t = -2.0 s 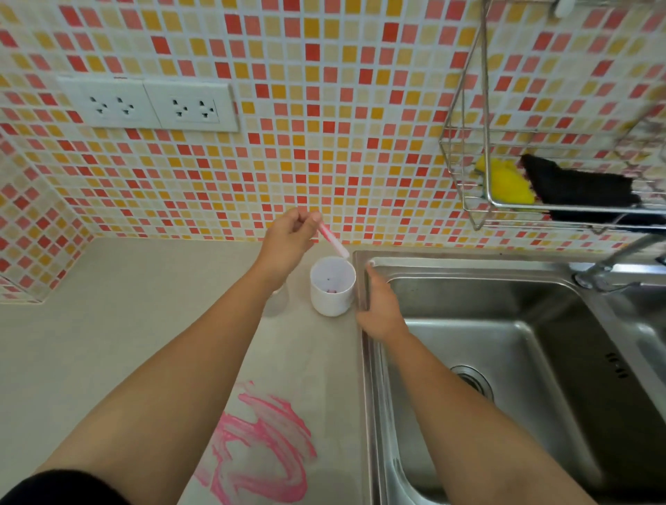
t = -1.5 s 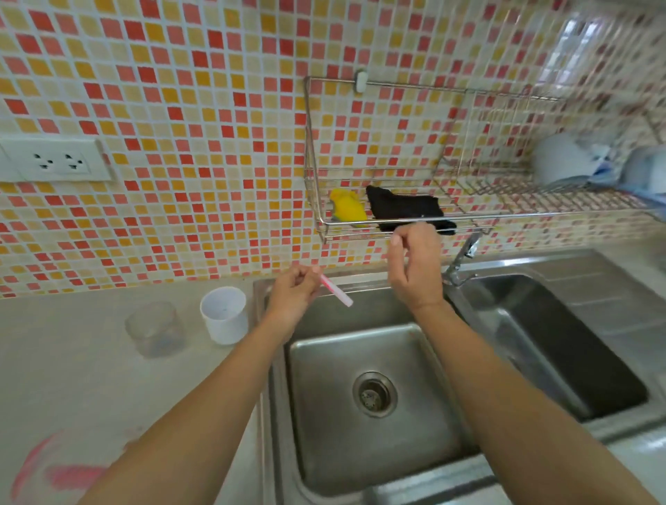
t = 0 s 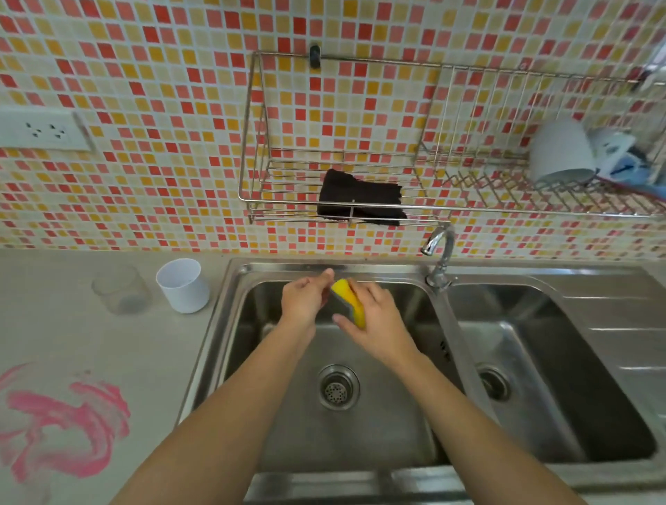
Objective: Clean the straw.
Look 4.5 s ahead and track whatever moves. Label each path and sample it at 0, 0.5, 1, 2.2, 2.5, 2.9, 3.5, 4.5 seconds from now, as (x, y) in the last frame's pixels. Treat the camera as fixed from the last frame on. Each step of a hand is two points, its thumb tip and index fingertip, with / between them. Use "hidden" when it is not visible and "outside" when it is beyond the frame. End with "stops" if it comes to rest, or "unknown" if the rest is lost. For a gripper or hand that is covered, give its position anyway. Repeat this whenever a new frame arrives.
short white straw: hidden (345, 297) (337, 300) (354, 295) (348, 296) (340, 282) (358, 293) (349, 319)
yellow and green sponge: (348, 301) (359, 304) (346, 311) (365, 311) (357, 305) (348, 297) (365, 303) (366, 303)
left hand: (330, 271)/(332, 283) (338, 290)/(342, 295) (333, 290)/(337, 296) (350, 305)/(353, 301) (345, 299)/(351, 298) (345, 299)/(352, 300) (348, 304)/(352, 288) (356, 305)/(367, 299)
right hand: (339, 312)/(347, 281) (371, 328)/(362, 287) (365, 325)/(353, 292) (353, 310)/(347, 299) (355, 334)/(344, 288) (362, 333)/(351, 277) (372, 327)/(351, 294) (397, 328)/(378, 282)

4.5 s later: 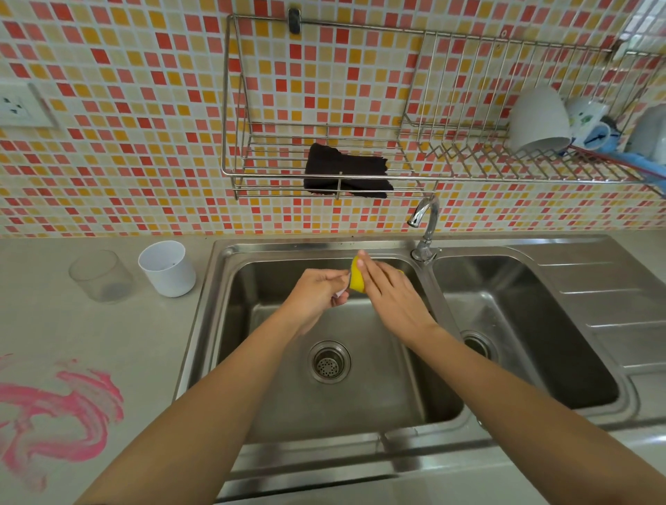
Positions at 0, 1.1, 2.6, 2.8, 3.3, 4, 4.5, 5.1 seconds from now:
short white straw: (341, 292) (385, 272) (384, 268) (398, 277) (395, 272) (402, 271) (399, 276) (393, 272)
yellow and green sponge: (357, 276) (419, 282) (388, 273) (404, 282) (404, 274) (410, 274) (412, 265) (408, 263)
chrome faucet lever: (426, 256) (434, 257) (454, 236) stops
left hand: (348, 278)/(358, 272) (384, 277)/(387, 275) (384, 276)/(397, 278) (400, 280)/(405, 275) (401, 273)/(405, 270) (402, 265)/(411, 261) (398, 270)/(404, 268) (394, 266)/(404, 264)
right hand: (388, 299)/(367, 255) (426, 285)/(420, 281) (399, 290)/(387, 259) (401, 285)/(392, 269) (402, 263)/(389, 262) (411, 270)/(402, 249) (411, 266)/(402, 246) (406, 266)/(397, 250)

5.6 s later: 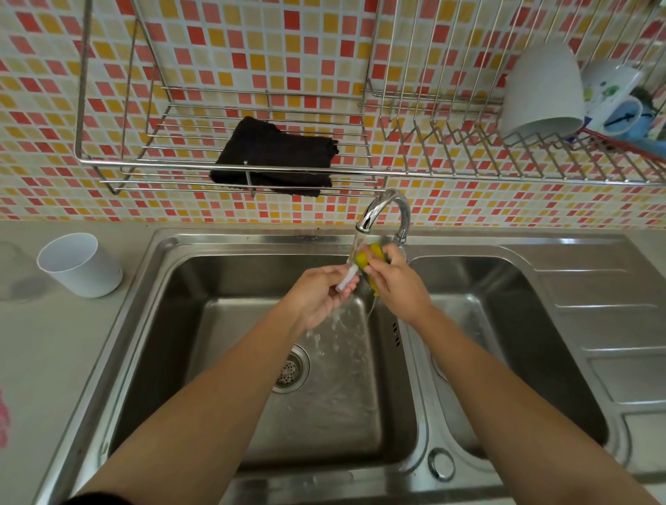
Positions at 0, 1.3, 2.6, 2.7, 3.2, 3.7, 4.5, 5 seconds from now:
short white straw: (348, 277) (345, 268) (335, 274) (332, 273) (295, 283) (254, 295) (128, 244) (68, 229)
yellow and green sponge: (369, 262) (363, 267) (406, 270) (412, 269) (371, 329) (315, 264) (148, 71) (178, 158)
left hand: (345, 272)/(358, 271) (343, 268)/(354, 274) (334, 278)/(341, 272) (330, 278)/(338, 272) (295, 292)/(305, 296) (245, 299)/(255, 314) (106, 251)/(137, 261) (35, 233)/(72, 238)
right hand: (362, 272)/(355, 253) (359, 267)/(356, 245) (409, 264)/(396, 252) (412, 262)/(401, 248) (368, 305)/(356, 312) (330, 312)/(329, 327) (123, 71)/(181, 68) (131, 124)/(152, 116)

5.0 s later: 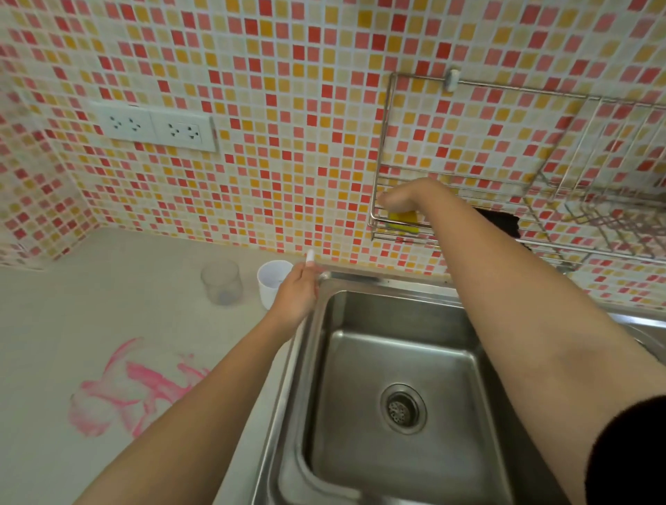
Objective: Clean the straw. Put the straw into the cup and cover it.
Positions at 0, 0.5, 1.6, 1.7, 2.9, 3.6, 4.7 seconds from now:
short white straw: (310, 259) (239, 243) (281, 274) (282, 275) (282, 280) (281, 282) hidden
white plastic cup: (273, 282) (273, 282) (283, 284) (283, 284) (283, 285) (281, 284) (292, 268)
clear plastic cup: (222, 282) (222, 282) (222, 282) (222, 282) (222, 282) (222, 282) (243, 287)
left hand: (306, 260)/(321, 267) (237, 235)/(249, 236) (279, 263)/(282, 256) (278, 265)/(282, 258) (278, 270)/(283, 271) (197, 278)/(187, 250) (253, 299)/(229, 275)
right hand: (387, 193)/(386, 187) (321, 249)/(327, 240) (261, 298)/(288, 272) (261, 298)/(288, 272) (262, 299)/(290, 274) (264, 304)/(292, 278) (272, 288)/(303, 264)

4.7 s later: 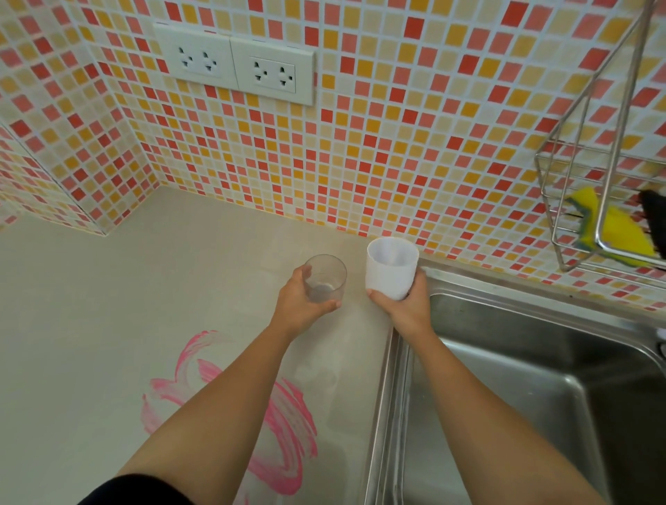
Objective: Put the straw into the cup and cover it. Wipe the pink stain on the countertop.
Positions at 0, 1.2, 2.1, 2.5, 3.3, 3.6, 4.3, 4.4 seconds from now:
white plastic cup: (391, 268) (364, 270) (354, 274) (354, 282) stops
clear plastic cup: (324, 280) (344, 294) (333, 300) (332, 301) hidden hidden hidden hidden
black cloth: (656, 219) (656, 219) (656, 219) (656, 219) (656, 219) (587, 234) (564, 209) (579, 186)
left hand: (341, 302)/(309, 265) (364, 311)/(341, 272) (348, 320)/(339, 280) (340, 321)/(337, 280) outside outside outside outside
right hand: (367, 292)/(403, 263) (395, 277)/(358, 240) (353, 290)/(351, 232) (352, 298)/(354, 240) outside outside outside outside

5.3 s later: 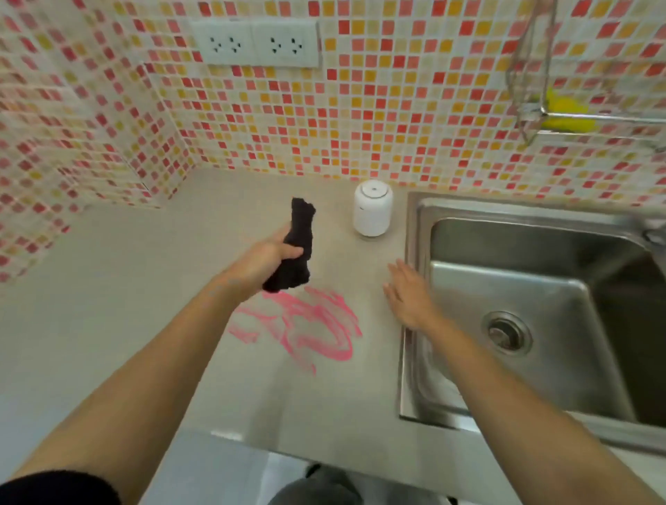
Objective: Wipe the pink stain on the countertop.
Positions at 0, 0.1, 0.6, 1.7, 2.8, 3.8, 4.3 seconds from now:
black cloth: (295, 248) (300, 294) (322, 308) (321, 350) (348, 327) (255, 337) (271, 324)
left hand: (312, 261)/(313, 230) (329, 314)/(323, 271) (339, 303)/(339, 280) (328, 357)/(343, 342) (352, 347)/(358, 339) (262, 323)/(272, 305) (275, 323)/(283, 297)
right hand: (386, 284)/(393, 264) (383, 292)/(389, 271) (381, 277)/(384, 256) (392, 270)/(392, 252) (389, 271)/(392, 252) stops

